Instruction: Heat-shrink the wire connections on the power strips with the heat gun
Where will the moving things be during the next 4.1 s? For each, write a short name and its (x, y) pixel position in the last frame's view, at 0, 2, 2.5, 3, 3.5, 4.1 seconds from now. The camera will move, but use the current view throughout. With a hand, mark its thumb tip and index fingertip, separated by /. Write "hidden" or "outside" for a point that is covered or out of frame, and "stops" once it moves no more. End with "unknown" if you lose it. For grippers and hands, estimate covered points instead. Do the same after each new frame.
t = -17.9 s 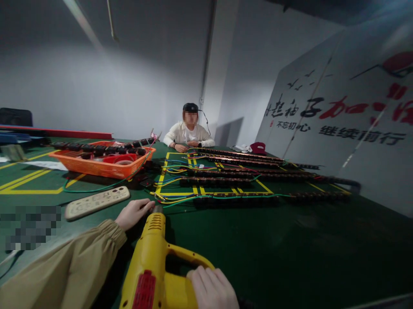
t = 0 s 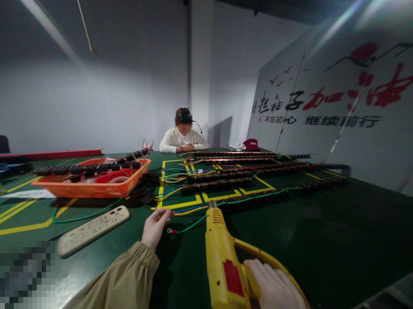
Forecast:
yellow heat gun: (227, 262) (211, 270) (224, 264) (208, 271) (186, 281) (233, 261)
yellow wire with terminal: (188, 212) (182, 214) (184, 213) (177, 215) (185, 214) (188, 221)
left hand: (173, 210)/(171, 211) (173, 209)/(171, 210) (173, 209)/(171, 210) (173, 208)/(171, 211) (172, 209)/(171, 211) (177, 218)/(170, 228)
right hand: (260, 286)/(245, 263) (243, 289)/(229, 271) (259, 290)/(244, 265) unknown

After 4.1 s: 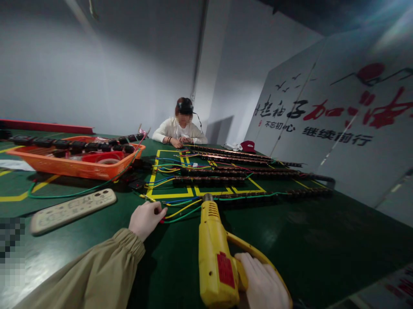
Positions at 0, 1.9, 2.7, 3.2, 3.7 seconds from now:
yellow heat gun: (218, 255) (168, 264) (202, 256) (204, 257) (178, 263)
left hand: (167, 207)/(159, 217) (165, 198)/(166, 200) stops
right hand: (243, 279)/(235, 259) (194, 279)/(191, 271) (230, 282)/(220, 258) (229, 290)/(236, 266) (203, 296)/(215, 273)

